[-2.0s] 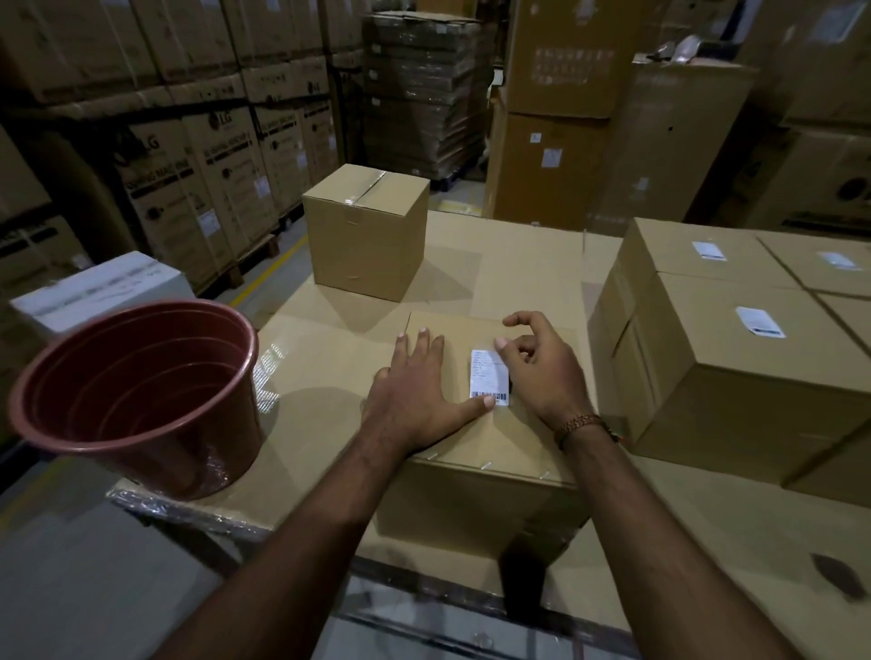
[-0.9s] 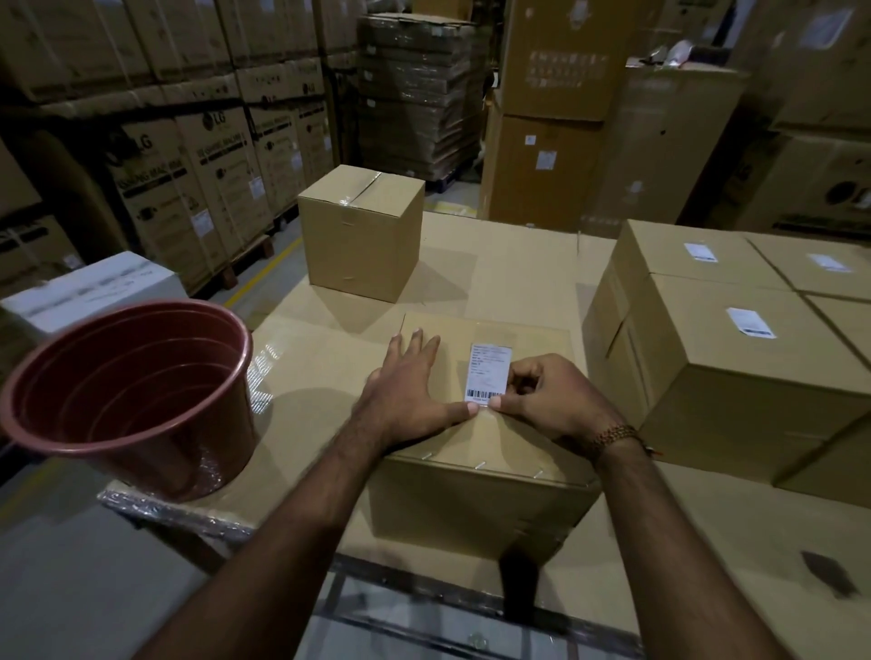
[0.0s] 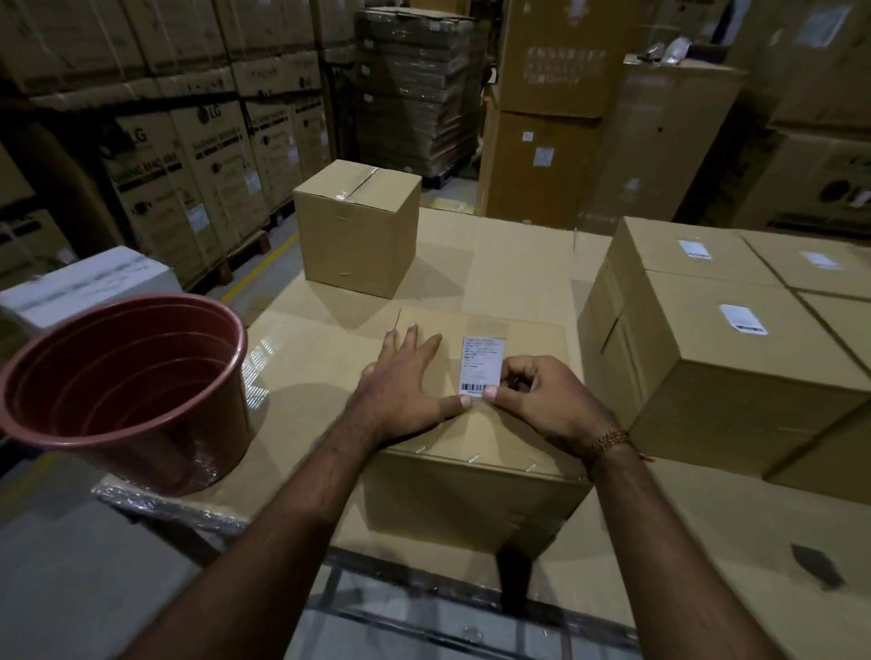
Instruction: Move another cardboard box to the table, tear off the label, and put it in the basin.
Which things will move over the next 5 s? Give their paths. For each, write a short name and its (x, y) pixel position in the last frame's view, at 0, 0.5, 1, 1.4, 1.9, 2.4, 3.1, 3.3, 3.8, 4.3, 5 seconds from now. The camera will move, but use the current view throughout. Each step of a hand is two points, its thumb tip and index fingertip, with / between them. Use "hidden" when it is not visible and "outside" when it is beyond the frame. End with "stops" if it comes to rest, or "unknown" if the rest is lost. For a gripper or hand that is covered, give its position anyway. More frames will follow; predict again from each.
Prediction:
white barcode label: (480, 366) (478, 367) (475, 366) (476, 348) (463, 350) (454, 322) (163, 301) (119, 317) (93, 358) (94, 390) (87, 424)
left hand: (471, 397)/(436, 327) (472, 400)/(439, 331) (457, 399)/(440, 332) (443, 395)/(451, 342) (458, 377)/(450, 377) (432, 346)/(429, 353) (112, 261)/(104, 237) (88, 296)/(89, 302) (91, 298)/(108, 316) (92, 302)/(101, 313) (96, 280)/(89, 267)
right hand: (487, 389)/(482, 384) (477, 398)/(477, 383) (478, 398)/(482, 395) (481, 381)/(477, 368) (470, 382)/(473, 376) (478, 327)/(475, 342) (224, 316)/(234, 323) (181, 331)/(189, 335) (148, 373)/(156, 367) (138, 393)/(161, 374) (150, 337)/(164, 336)

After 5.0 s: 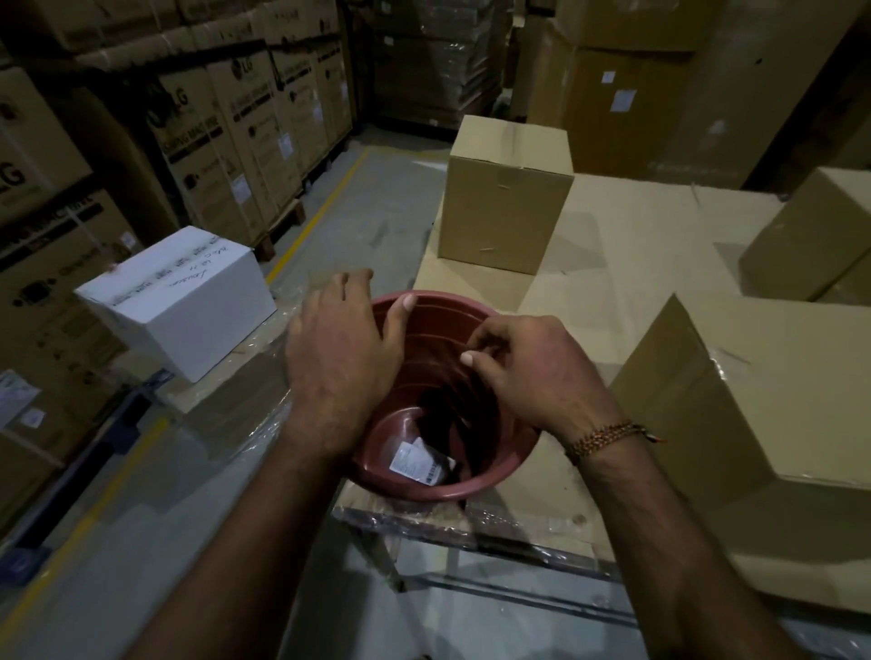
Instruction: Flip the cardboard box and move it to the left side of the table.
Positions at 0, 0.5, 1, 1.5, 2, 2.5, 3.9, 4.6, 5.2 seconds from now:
brown cardboard box: (755, 422) (755, 422) (802, 420) (841, 427) (827, 426) (766, 415) (614, 336) (501, 276) (490, 264)
left hand: (408, 289)/(364, 271) (593, 295)/(527, 273) (721, 325)/(638, 295) (755, 365)/(686, 350) (792, 352)/(723, 366) (752, 323)/(700, 353) (604, 277)/(579, 250) (462, 212)/(445, 195) (446, 196)/(435, 177)
right hand: (463, 354)/(473, 350) (654, 374)/(686, 352) (740, 418)/(794, 351) outside outside outside (736, 285)/(749, 269) (573, 217)/(589, 208) (557, 206)/(575, 199)

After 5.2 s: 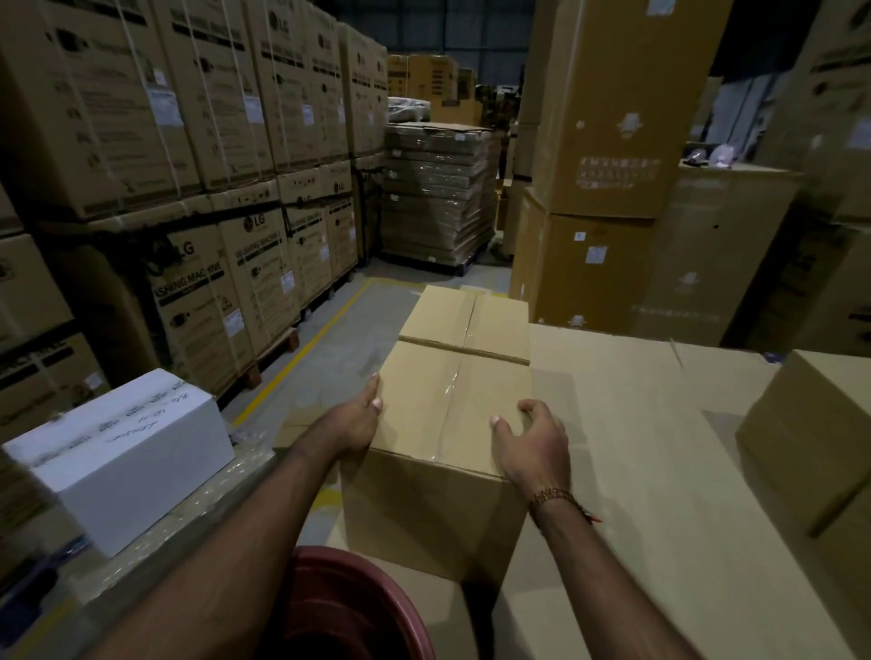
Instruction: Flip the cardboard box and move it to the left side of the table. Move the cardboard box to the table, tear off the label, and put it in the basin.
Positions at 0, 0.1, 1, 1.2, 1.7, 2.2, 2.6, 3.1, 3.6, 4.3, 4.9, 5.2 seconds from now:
brown cardboard box: (440, 456) (439, 456) (437, 453) (438, 451) (437, 451) (455, 487) stops
left hand: (376, 396)/(370, 370) (376, 396)/(370, 370) (375, 392)/(371, 368) (376, 391)/(371, 367) (374, 389)/(371, 367) (393, 363)/(368, 334) (566, 358)/(543, 318) outside outside outside outside outside
right hand: (500, 414)/(523, 402) (499, 413)/(522, 400) (497, 409)/(520, 397) (497, 408)/(520, 396) (495, 408)/(519, 396) (529, 391)/(552, 389) (676, 411)/(681, 400) outside outside outside outside outside

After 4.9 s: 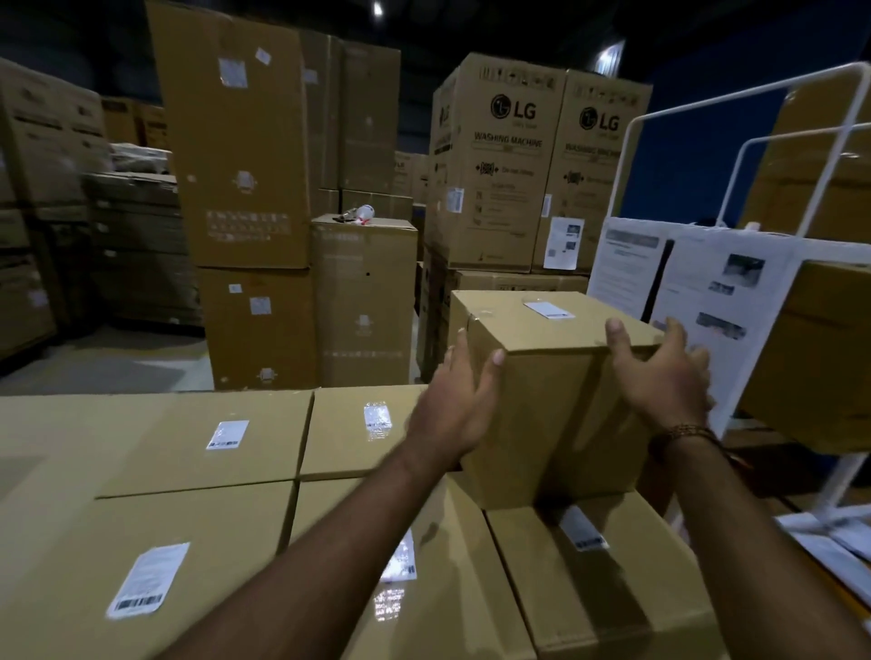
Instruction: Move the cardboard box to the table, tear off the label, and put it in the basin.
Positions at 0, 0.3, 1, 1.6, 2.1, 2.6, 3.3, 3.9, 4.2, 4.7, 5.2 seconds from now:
brown cardboard box: (555, 395) (551, 393) (329, 372) outside hidden outside outside outside outside outside outside
white barcode label: (548, 310) (548, 310) (292, 237) hidden hidden hidden hidden hidden hidden hidden hidden
left hand: (504, 344)/(467, 323) (503, 326)/(485, 324) outside unknown
right hand: (613, 319)/(665, 321) (612, 332)/(663, 331) (269, 336)/(422, 346) unknown

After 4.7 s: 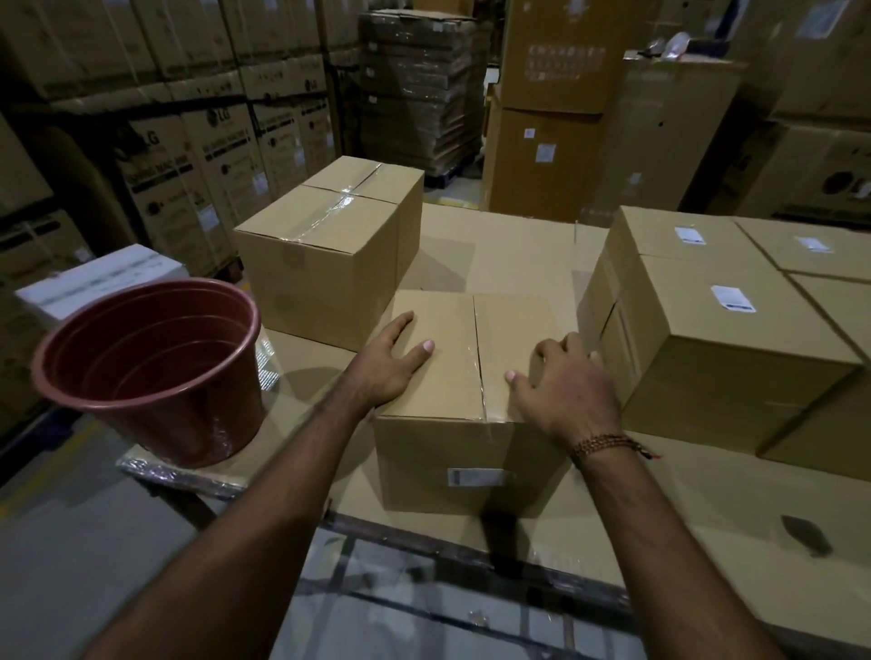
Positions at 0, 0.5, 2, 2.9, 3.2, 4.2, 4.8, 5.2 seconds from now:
brown cardboard box: (472, 400) (472, 402) (469, 369) (488, 421) (493, 421) (484, 416) stops
white barcode label: (476, 478) (477, 479) (494, 367) stops
left hand: (431, 337)/(409, 308) (429, 338)/(409, 309) (419, 309)/(406, 298) (427, 339)/(414, 308) (492, 355)/(451, 306) stops
right hand: (510, 367)/(541, 353) (515, 372)/(543, 353) (503, 305)/(552, 257) (532, 365)/(555, 354) (511, 345)/(517, 324) (517, 331)/(515, 337) (520, 333)/(516, 338) (525, 326)/(521, 331)

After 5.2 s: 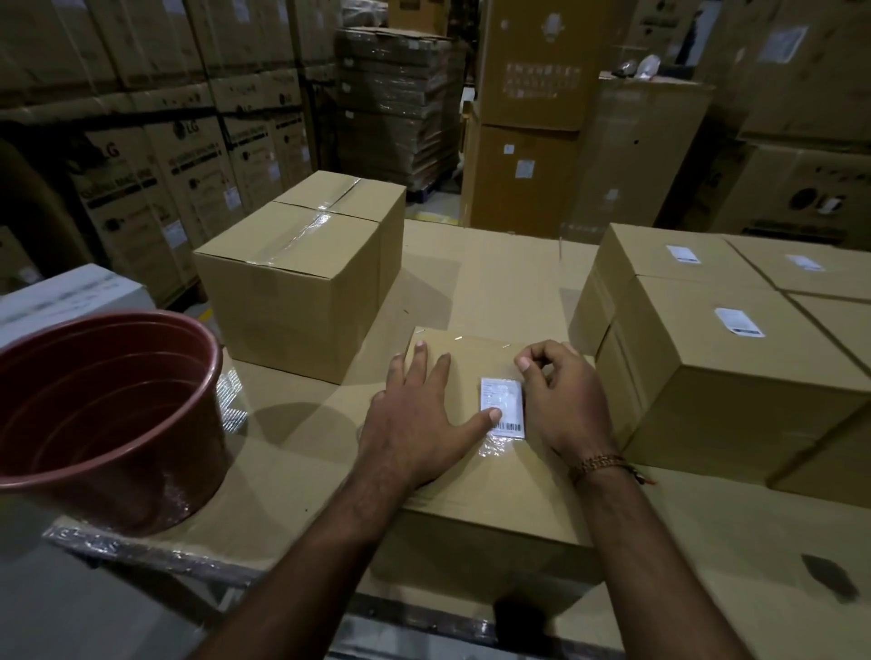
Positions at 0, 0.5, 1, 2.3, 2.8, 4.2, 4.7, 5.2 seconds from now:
brown cardboard box: (490, 471) (494, 467) (502, 463) (509, 468) (500, 466) (518, 454) stops
white barcode label: (502, 407) (501, 406) (501, 402) (510, 401) (510, 399) (138, 317) (87, 387) (88, 413)
left hand: (496, 406)/(444, 345) (496, 402)/(442, 346) (501, 449)/(450, 352) (502, 451)/(448, 353) (503, 455)/(449, 353) (17, 298)/outside (50, 313)/(29, 279) (55, 320)/(39, 286)
right hand: (528, 362)/(525, 368) (494, 396)/(511, 349) (496, 409)/(519, 357) (512, 428)/(510, 418) (508, 430)/(520, 431) (178, 337)/(174, 337) (117, 389)/(120, 386) (115, 412)/(117, 406)

